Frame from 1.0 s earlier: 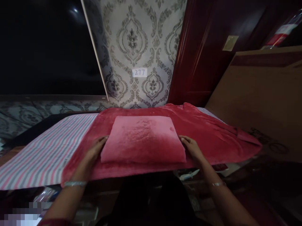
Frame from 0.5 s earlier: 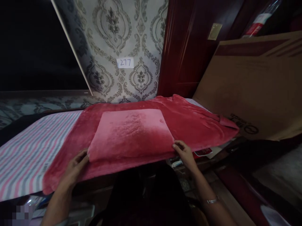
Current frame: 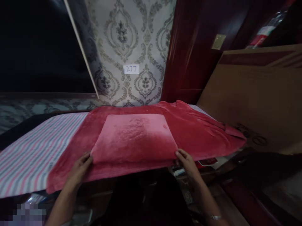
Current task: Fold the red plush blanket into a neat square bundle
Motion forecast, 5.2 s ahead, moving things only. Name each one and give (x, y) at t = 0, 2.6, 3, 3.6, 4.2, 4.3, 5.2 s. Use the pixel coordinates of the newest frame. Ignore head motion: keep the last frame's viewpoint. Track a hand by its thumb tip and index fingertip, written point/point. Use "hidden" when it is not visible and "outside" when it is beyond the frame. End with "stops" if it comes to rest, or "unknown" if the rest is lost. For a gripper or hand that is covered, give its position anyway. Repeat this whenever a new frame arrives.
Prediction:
right hand: (176, 152)/(175, 153) (171, 130)/(174, 135) (180, 142)/(179, 148) (181, 154)/(183, 159) (180, 151)/(181, 156) (183, 148)/(181, 148) (158, 141)/(158, 133)

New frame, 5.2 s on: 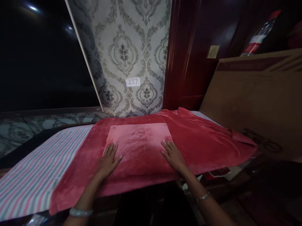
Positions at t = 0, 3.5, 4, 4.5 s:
folded pinkish-red plush blanket: (139, 148) (139, 157) (171, 157) outside
left hand: (120, 155)/(116, 146) (116, 160)/(116, 160) unknown
right hand: (162, 151)/(161, 143) (152, 132)/(153, 135) (205, 151)/(195, 140) unknown

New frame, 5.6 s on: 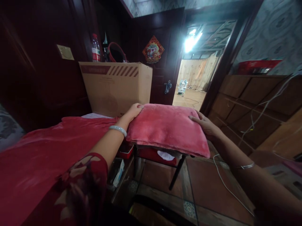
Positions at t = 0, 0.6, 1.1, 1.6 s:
left hand: (143, 105)/(143, 104) (143, 106)/(140, 99) (149, 105)/(145, 99) (159, 120)/(155, 109)
right hand: (189, 114)/(189, 107) (188, 114)/(193, 102) (175, 111)/(176, 100) (163, 121)/(163, 110)

